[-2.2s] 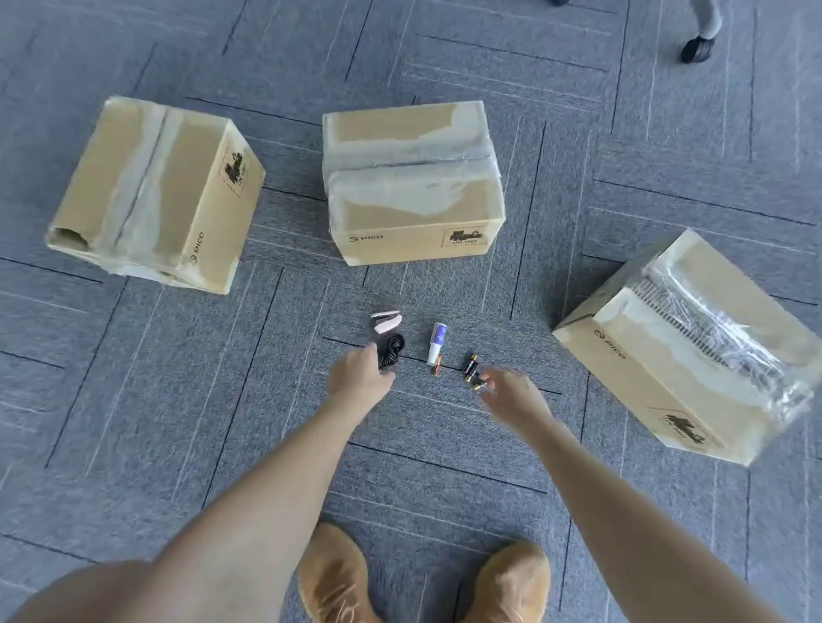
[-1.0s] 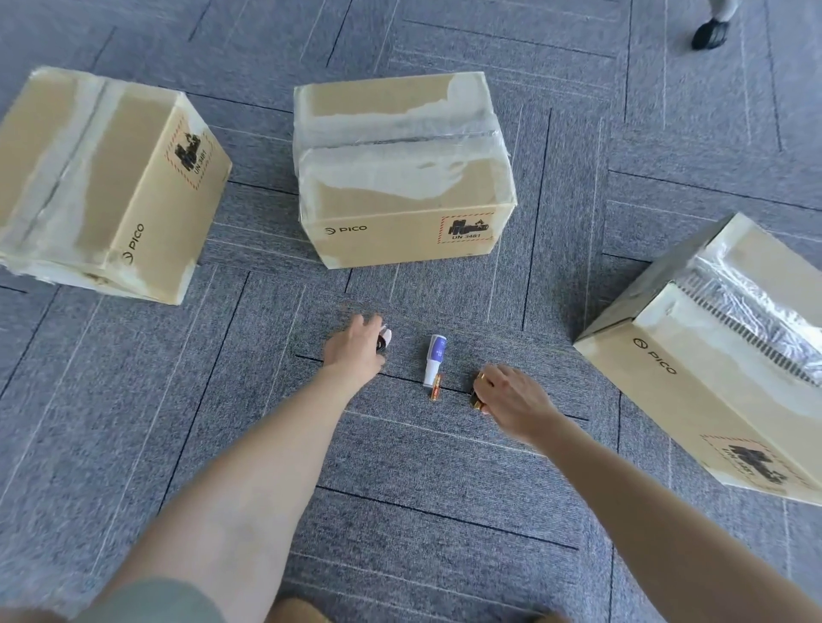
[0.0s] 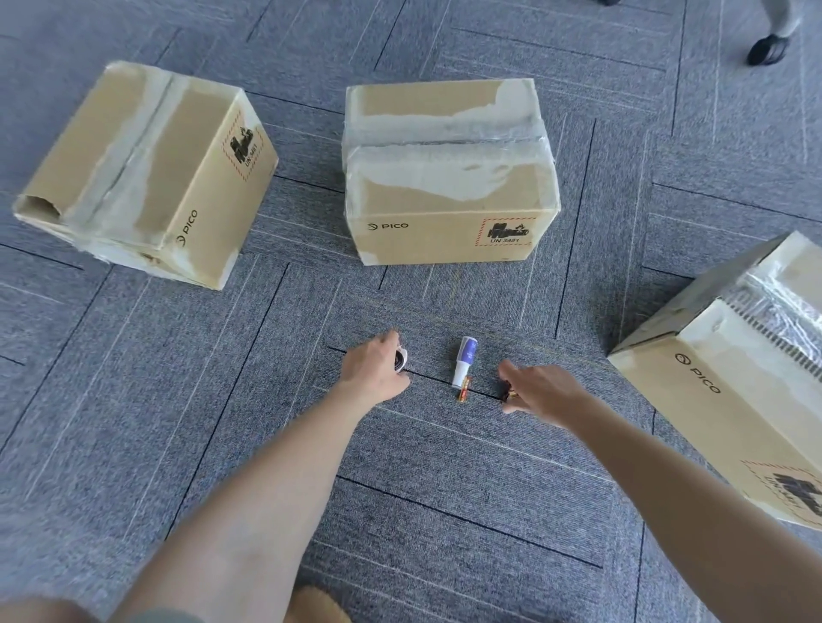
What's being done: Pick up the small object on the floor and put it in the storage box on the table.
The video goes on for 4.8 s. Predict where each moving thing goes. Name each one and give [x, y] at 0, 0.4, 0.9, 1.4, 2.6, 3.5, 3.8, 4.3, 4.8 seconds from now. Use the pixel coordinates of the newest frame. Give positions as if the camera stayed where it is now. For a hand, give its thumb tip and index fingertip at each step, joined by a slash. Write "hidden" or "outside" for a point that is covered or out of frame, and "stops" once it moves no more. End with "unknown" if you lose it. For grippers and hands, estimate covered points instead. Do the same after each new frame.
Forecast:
small pink stapler: [403, 357] [403, 357] [402, 360] [402, 359] [402, 358] [392, 367] [294, 395] hidden hidden
coiled black cable: [398, 360] [398, 361] [397, 364] [398, 362] [397, 363] [386, 369] [294, 401] hidden hidden
bunch of batteries: [510, 394] [484, 393] [452, 390] [457, 379] [460, 352] [467, 351] [476, 342] hidden hidden
left hand: [401, 374]/[392, 340] [401, 375]/[393, 340] [401, 374]/[390, 345] [401, 374]/[391, 346] [402, 374]/[391, 344] [401, 390]/[384, 369] [340, 438]/[320, 395] unknown
right hand: [501, 403]/[503, 375] [490, 394]/[463, 381] [474, 392]/[453, 377] [450, 380]/[455, 370] [453, 355]/[458, 345] [448, 356]/[464, 375] [423, 363]/[429, 384] unknown

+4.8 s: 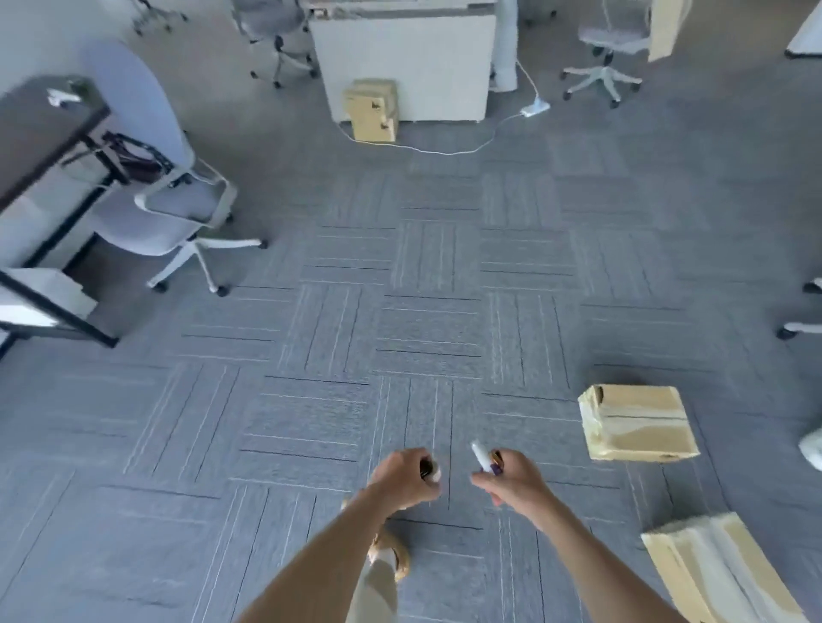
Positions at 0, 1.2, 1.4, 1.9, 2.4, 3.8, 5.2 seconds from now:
small pink stapler: [435, 473] [24, 244] outside outside outside outside outside
coiled black cable: [426, 468] [11, 243] outside outside outside outside outside
white and purple glue bottle: [485, 459] [49, 203] outside outside outside outside outside
bunch of batteries: [497, 459] [61, 202] [10, 189] outside outside outside outside
left hand: [438, 490]/[435, 477] [25, 239]/[19, 246] outside outside outside outside outside
right hand: [473, 483]/[493, 480] [43, 211]/[56, 210] outside/[6, 197] outside outside outside outside

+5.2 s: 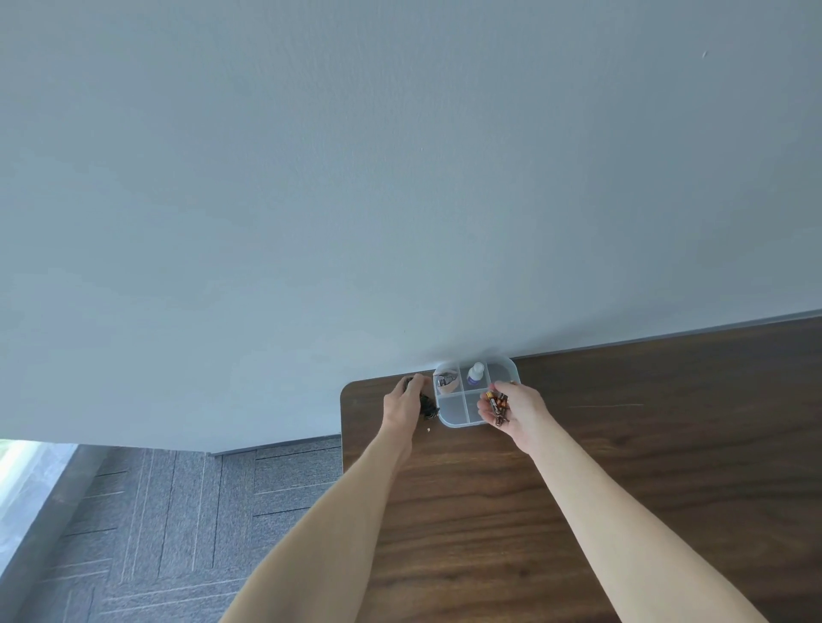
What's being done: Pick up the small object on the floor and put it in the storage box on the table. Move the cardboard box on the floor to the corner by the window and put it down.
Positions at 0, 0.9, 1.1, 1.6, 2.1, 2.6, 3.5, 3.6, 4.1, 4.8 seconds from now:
coiled black cable: [426, 406] [458, 411] [456, 410] [453, 405] [453, 405] [453, 405] hidden hidden hidden hidden
bunch of batteries: [497, 405] [484, 399] [480, 406] [481, 407] [481, 407] [481, 407] hidden hidden hidden hidden
left hand: [422, 381]/[433, 389] [452, 398]/[442, 403] [453, 394]/[443, 400] [450, 379]/[440, 399] [433, 473]/[419, 455] outside unknown
right hand: [493, 390]/[489, 391] [485, 395]/[482, 405] [493, 401]/[490, 394] [502, 393]/[494, 399] [482, 452]/[480, 460] outside/[338, 616] unknown

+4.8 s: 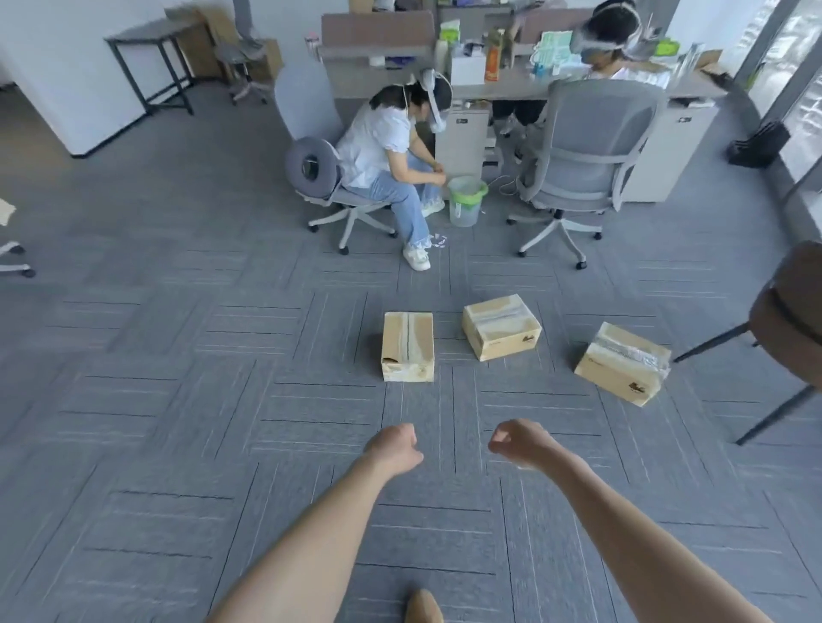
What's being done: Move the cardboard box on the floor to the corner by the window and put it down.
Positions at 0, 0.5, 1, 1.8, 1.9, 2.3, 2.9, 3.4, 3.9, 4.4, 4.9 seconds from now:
cardboard box with torn corner: [408, 346] [408, 346] [408, 346] [408, 346] [408, 346] [408, 346] [414, 346] [403, 331] [422, 314] [479, 285] [633, 524]
left hand: [416, 454]/[414, 446] [395, 307]/[392, 306] [401, 240]/[401, 241] [372, 268]/[379, 270] [372, 280]/[379, 281] [371, 317]/[377, 313] [386, 326]/[394, 318] [390, 308]/[399, 305] [410, 279]/[425, 281] [445, 223]/[485, 233] [563, 353]/[667, 366]
right hand: [493, 445]/[494, 448] [446, 310]/[447, 317] [433, 242]/[433, 250] [377, 295]/[378, 300] [374, 311]/[375, 316] [365, 354]/[373, 366] [382, 346]/[400, 358] [393, 327]/[409, 340] [407, 306]/[421, 319] [422, 251]/[449, 283] [459, 451]/[499, 573]

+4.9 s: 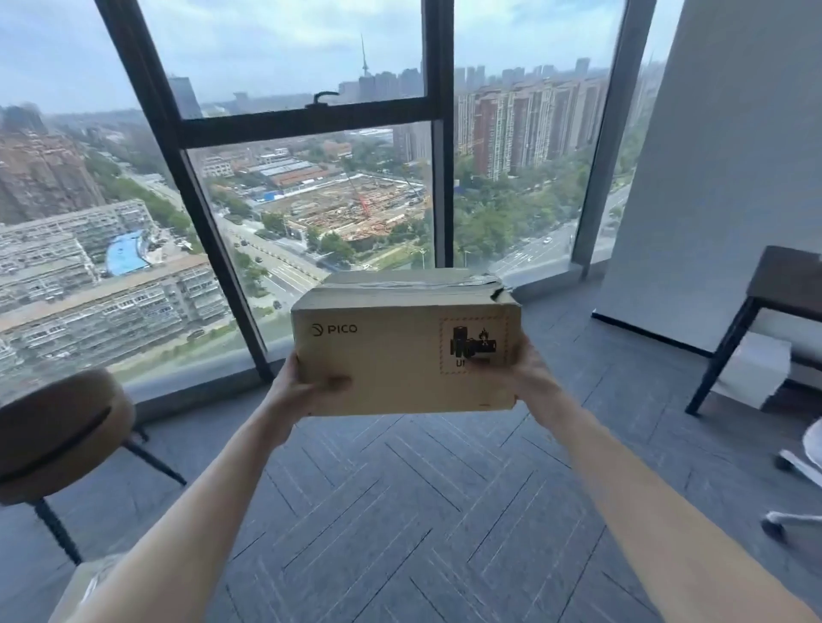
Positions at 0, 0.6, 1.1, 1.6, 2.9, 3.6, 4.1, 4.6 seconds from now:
cardboard box with torn corner: [407, 344] [513, 230] [542, 197] [559, 173] [571, 199] [571, 267] [575, 278] [580, 283]
left hand: [350, 386]/[327, 346] [476, 242]/[466, 228] [513, 200]/[505, 191] [536, 173]/[529, 168] [555, 200]/[551, 202] [557, 266]/[555, 266] [563, 275]/[559, 273] [559, 286]/[559, 279]
right hand: [461, 366]/[481, 326] [540, 237]/[564, 224] [559, 196]/[574, 192] [573, 171]/[584, 169] [580, 194]/[589, 199] [577, 268]/[584, 272] [583, 281]/[590, 279] [584, 292]/[593, 292]

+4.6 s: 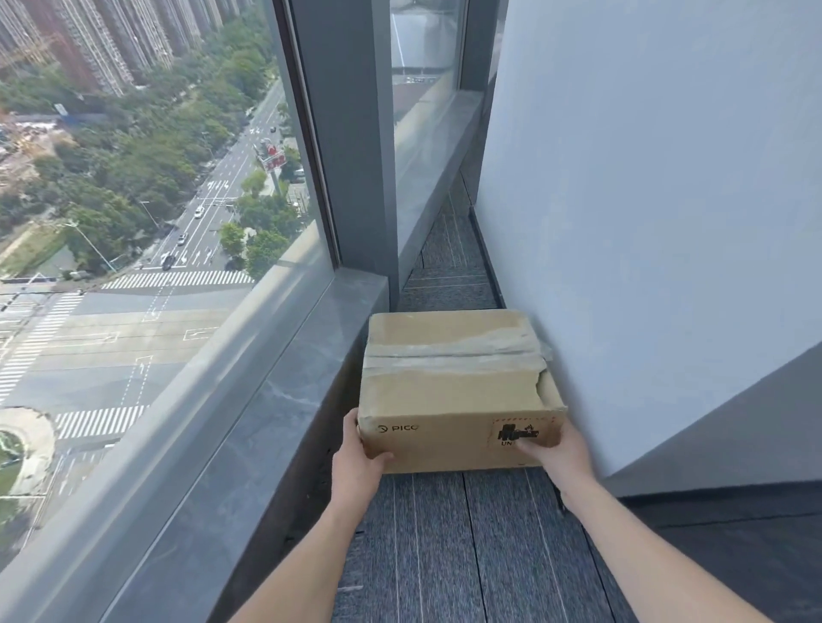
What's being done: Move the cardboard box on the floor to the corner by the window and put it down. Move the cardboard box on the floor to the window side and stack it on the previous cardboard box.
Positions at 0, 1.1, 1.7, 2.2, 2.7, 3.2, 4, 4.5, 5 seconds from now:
cardboard box with torn corner: [459, 390] [460, 362] [460, 362] [460, 362] hidden hidden hidden hidden hidden
left hand: [391, 459]/[365, 413] [401, 493]/[385, 481] unknown
right hand: [513, 446]/[534, 418] [530, 475]/[552, 458] unknown

